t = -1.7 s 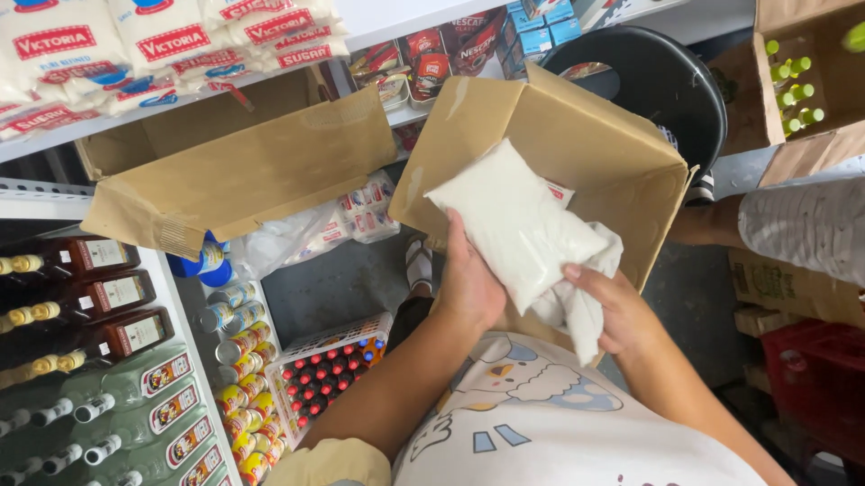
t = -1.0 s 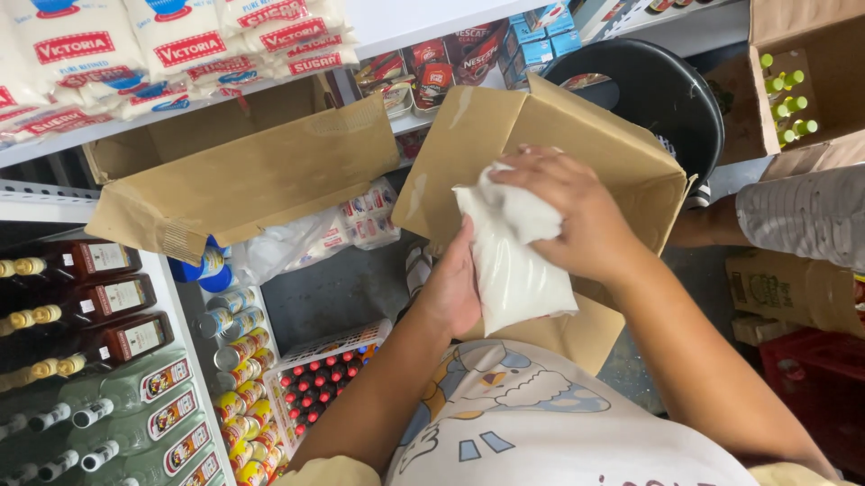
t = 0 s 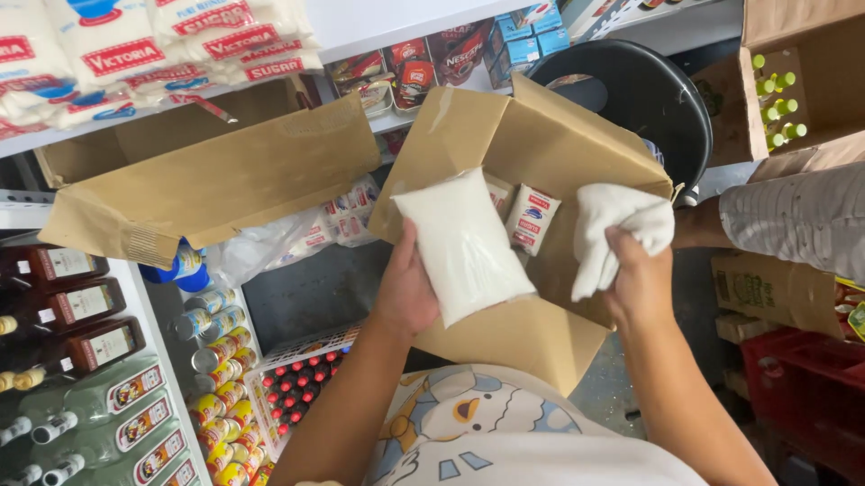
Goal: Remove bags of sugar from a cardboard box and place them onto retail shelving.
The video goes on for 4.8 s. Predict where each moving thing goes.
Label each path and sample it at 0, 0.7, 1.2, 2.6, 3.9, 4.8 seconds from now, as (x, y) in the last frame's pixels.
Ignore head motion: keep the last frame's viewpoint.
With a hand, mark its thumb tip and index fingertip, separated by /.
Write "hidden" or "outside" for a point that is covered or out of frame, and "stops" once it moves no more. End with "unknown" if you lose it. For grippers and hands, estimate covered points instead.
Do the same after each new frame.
white cleaning cloth: (615, 229) (552, 237) (548, 212) (586, 210) stops
Victoria sugar bag: (462, 246) (458, 268) (465, 266) (541, 62) outside outside
left hand: (407, 218)/(458, 205) (411, 251)/(446, 240) (415, 253)/(453, 243) (434, 142)/(433, 125) (388, 87)/(390, 84) (483, 156)/(495, 145)
right hand: (602, 238)/(609, 214) (547, 226)/(551, 228) (544, 230)/(563, 201) (583, 92)/(577, 60) outside (560, 118)/(580, 79)

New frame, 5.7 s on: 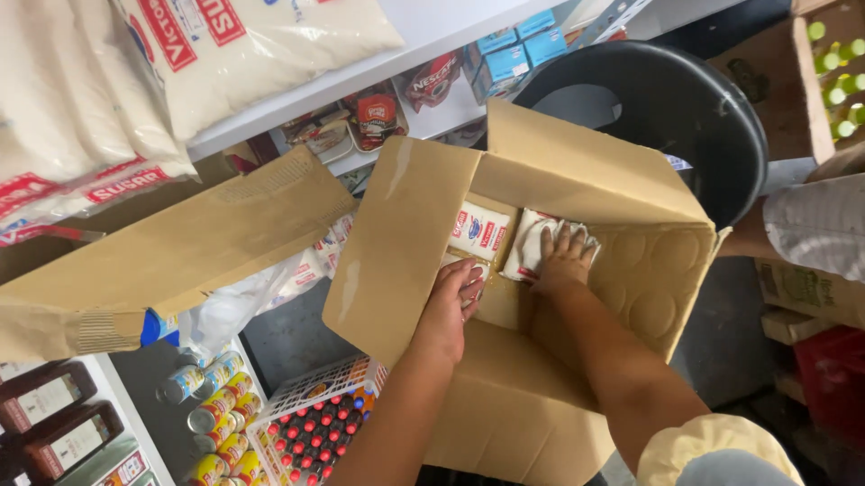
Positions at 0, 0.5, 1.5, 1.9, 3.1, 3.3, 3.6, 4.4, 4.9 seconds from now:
white cleaning cloth: (551, 243) (497, 266) (498, 324) (527, 316) (606, 445) (477, 476) outside outside outside
Victoria sugar bag: (466, 267) (466, 267) (464, 296) (463, 308) outside outside outside outside hidden
left hand: (462, 268)/(471, 264) (467, 274)/(473, 266) (476, 278)/(481, 271) (508, 332)/(508, 279) (432, 356)/(511, 347) (435, 369)/(521, 361) (408, 347)/(487, 335) (376, 368)/(448, 325) (463, 456)/(471, 358)
right hand: (526, 291)/(549, 228) (495, 271)/(501, 238) (465, 297)/(459, 297) (501, 299)/(497, 294) (615, 386)/(624, 336) (491, 432)/(458, 361) (471, 477)/(420, 431) outside outside/(604, 430)

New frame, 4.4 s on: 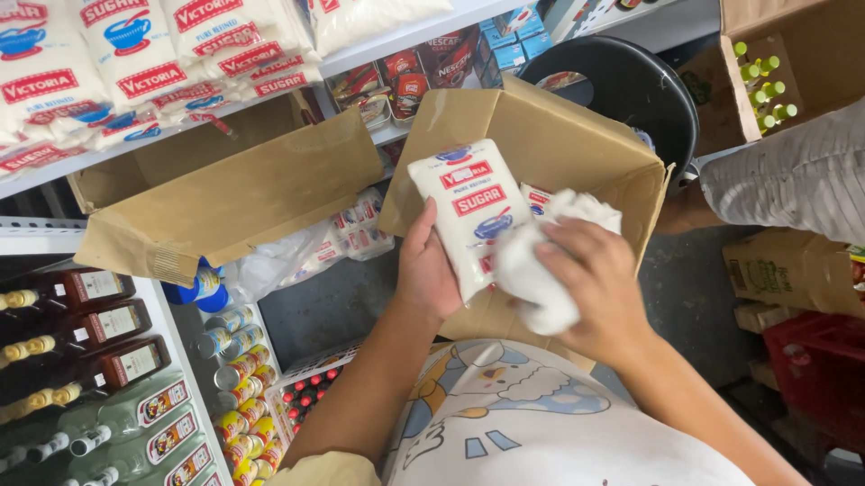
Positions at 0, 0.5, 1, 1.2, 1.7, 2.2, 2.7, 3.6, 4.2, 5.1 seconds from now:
white cleaning cloth: (547, 270) (603, 262) (564, 313) (546, 325) (555, 194) (470, 257) (518, 299) (539, 203) (549, 221) (549, 221)
Victoria sugar bag: (472, 213) (516, 215) (525, 226) (512, 223) (490, 246) (471, 200) (460, 211) (455, 219) (466, 221) (496, 144)
left hand: (433, 200)/(479, 182) (494, 237)/(495, 198) (445, 239)/(489, 199) (428, 234)/(483, 201) (436, 220)/(488, 207) (428, 207)/(479, 195) (404, 201)/(448, 181) (396, 228)/(438, 211) (413, 228)/(455, 208) (428, 202)/(443, 190)
right hand: (523, 299)/(538, 256) (553, 281)/(584, 234) (586, 264)/(572, 237) (564, 279)/(544, 258) (570, 224)/(573, 167) (489, 285)/(458, 248) (526, 318)/(510, 288) (533, 219)/(557, 206) (542, 205)/(531, 179) (552, 160)/(541, 137)

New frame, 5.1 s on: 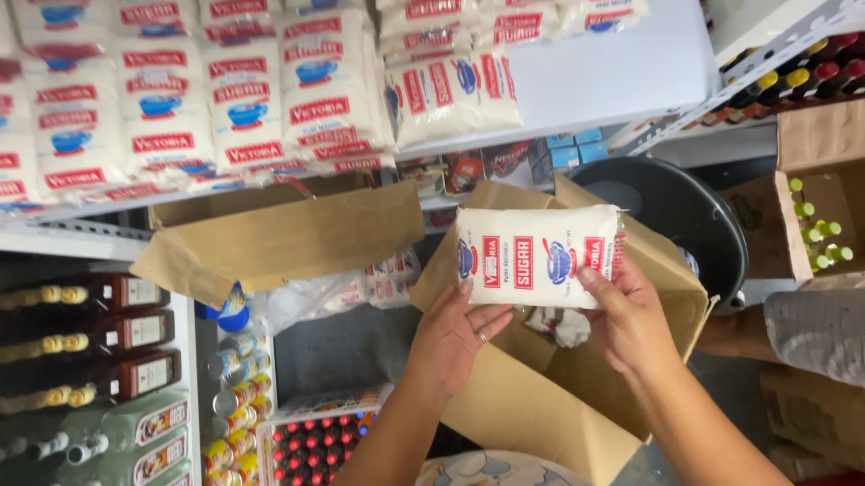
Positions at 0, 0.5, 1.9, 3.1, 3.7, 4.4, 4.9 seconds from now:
white cleaning cloth: (561, 324) (561, 324) (561, 324) (550, 297) (550, 287) (582, 312) (603, 322)
Victoria sugar bag: (538, 257) (498, 141) (439, 108) stops
Victoria sugar bag: (548, 285) (548, 285) (548, 285) (548, 285) (543, 240) (561, 242) (627, 283)
left hand: (461, 285)/(477, 275) (433, 178)/(446, 172) (493, 239)/(524, 237) (524, 297)/(537, 296) (527, 292)/(538, 291) (517, 266)/(517, 264) (532, 294)/(558, 286)
right hand: (585, 270)/(578, 245) (561, 160)/(553, 134) (578, 182)/(576, 174) (542, 292)/(587, 299) (534, 287)/(567, 299) (573, 308)/(575, 289) (592, 328)/(611, 288)

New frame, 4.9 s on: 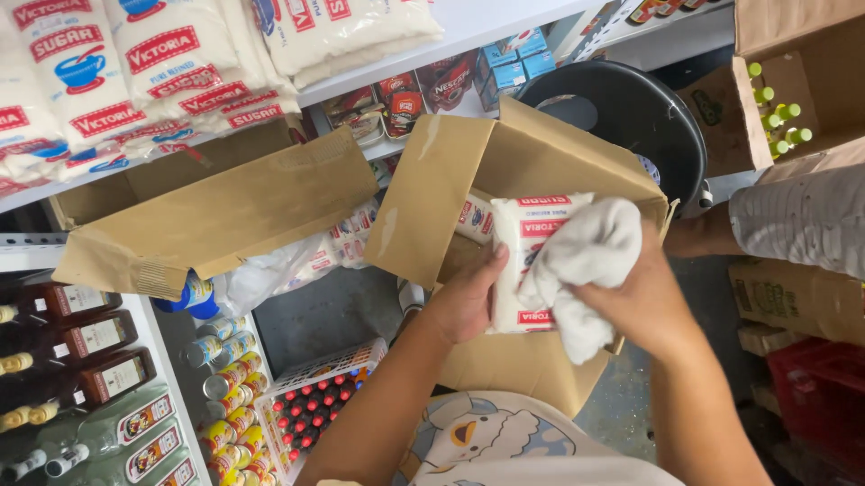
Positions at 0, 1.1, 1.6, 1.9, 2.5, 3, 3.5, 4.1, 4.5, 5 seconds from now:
white cleaning cloth: (584, 267) (498, 262) (543, 315) (534, 308) (602, 334) (585, 296) (510, 234) (474, 352) (586, 265) (554, 260)
Victoria sugar bag: hidden (409, 378) (412, 380) (443, 424) (488, 474) (457, 413) (456, 357) (471, 292) (444, 278) (438, 229)
left hand: (503, 246)/(533, 232) (417, 238)/(480, 231) (441, 240)/(477, 229) (460, 249)/(498, 243) (421, 276)/(453, 333) (448, 266)/(509, 259) (443, 260)/(497, 248) (430, 250)/(487, 234) (407, 248)/(467, 222) (409, 249)/(468, 223)
right hand: (573, 275)/(590, 227) (494, 314)/(447, 283) (523, 361)/(513, 331) (523, 338)/(513, 312) (591, 300)/(585, 239) (567, 265)/(565, 234) (521, 275)/(502, 223) (481, 390)/(447, 347) (583, 267)/(587, 237) (545, 248)/(569, 237)

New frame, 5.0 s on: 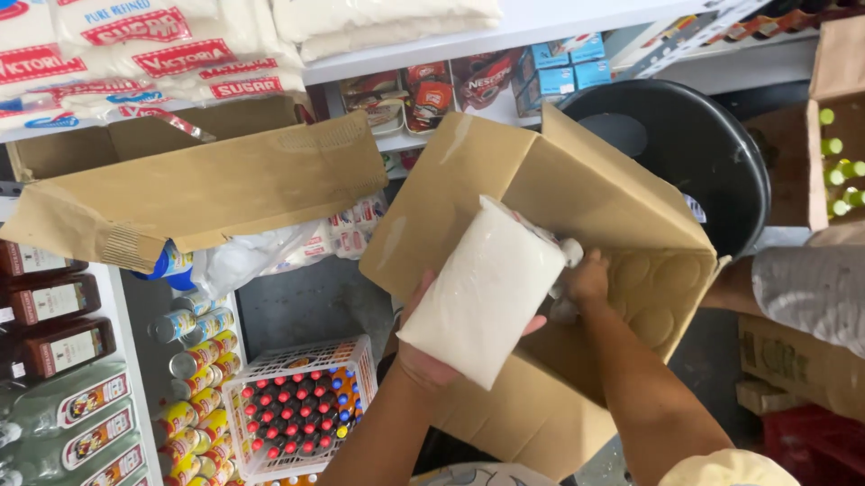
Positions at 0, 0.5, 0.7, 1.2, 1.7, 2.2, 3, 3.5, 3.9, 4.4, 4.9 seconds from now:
white cleaning cloth: (566, 277) (569, 261) (571, 255) (568, 309) (568, 309) (568, 309) (568, 309) (568, 309) (568, 309) (555, 281) (540, 274)
Victoria sugar bag: (482, 292) (487, 289) (484, 291) (503, 296) (559, 239) (495, 44) outside outside stops
left hand: (422, 267)/(494, 244) (428, 267)/(494, 244) (430, 271)/(494, 246) (445, 264)/(514, 249) (447, 267)/(455, 232) (399, 136)/(426, 112) (350, 98)/(397, 79) (410, 159)/(448, 155) (527, 255)/(546, 261) (519, 267)/(523, 261) (512, 258)/(517, 256)
right hand: (561, 264)/(588, 256) (549, 278)/(569, 248) (553, 269)/(567, 253) (517, 392)/(550, 282) (625, 264)/(598, 217) (615, 56)/(588, 12) outside (610, 50)/(614, 4) (618, 229)/(610, 228) (536, 305)/(562, 262) (534, 275)/(571, 242)

